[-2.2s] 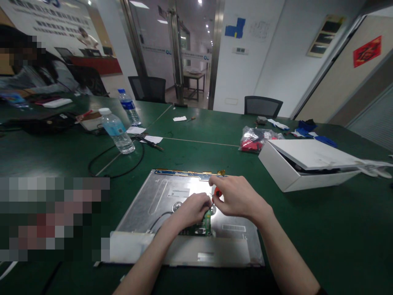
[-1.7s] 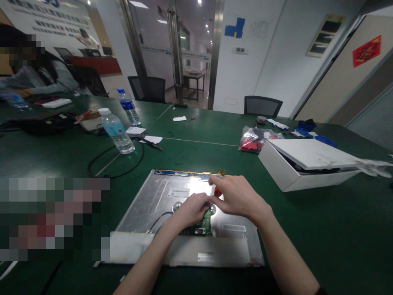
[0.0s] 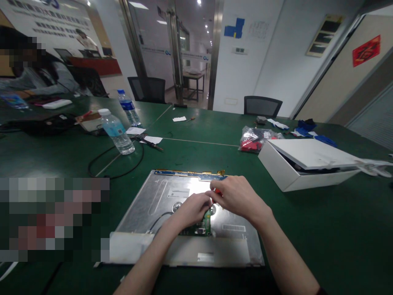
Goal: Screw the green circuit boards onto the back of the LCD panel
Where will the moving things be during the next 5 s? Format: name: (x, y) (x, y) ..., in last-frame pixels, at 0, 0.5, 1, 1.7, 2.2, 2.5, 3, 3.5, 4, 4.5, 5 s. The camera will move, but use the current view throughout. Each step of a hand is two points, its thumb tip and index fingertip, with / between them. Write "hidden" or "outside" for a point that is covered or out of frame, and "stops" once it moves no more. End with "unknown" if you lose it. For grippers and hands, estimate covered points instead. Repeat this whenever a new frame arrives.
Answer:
right hand: (209, 192)/(217, 195) (212, 194)/(213, 189) (213, 195)/(213, 193) (210, 198)/(212, 190) (210, 198)/(212, 188) (214, 196)/(211, 188) (209, 197)/(211, 188) (211, 190)/(216, 189) (213, 191)/(214, 186) stops

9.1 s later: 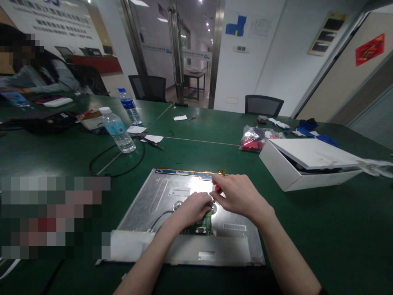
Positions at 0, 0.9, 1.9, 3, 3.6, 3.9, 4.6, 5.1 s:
orange and black screwdriver: (218, 190) (220, 189) (232, 182) (233, 191) (232, 201) (235, 208) (229, 214) (227, 215)
left hand: (209, 208)/(212, 210) (207, 209)/(210, 210) (212, 199)/(213, 203) (207, 234)/(212, 237) stops
right hand: (215, 192)/(218, 189) (216, 190)/(217, 184) (229, 181)/(231, 175) (229, 192)/(229, 184) (225, 202)/(232, 199) (234, 195)/(236, 203) (225, 205)/(229, 211) (222, 207)/(226, 213)

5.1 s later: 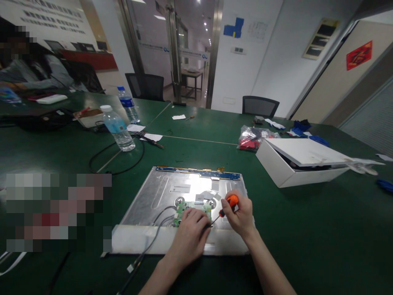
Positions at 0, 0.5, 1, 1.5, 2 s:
right hand: (223, 200)/(226, 206) (221, 202)/(225, 208) (215, 214)/(215, 199) (215, 210)/(216, 197) (217, 212)/(217, 194)

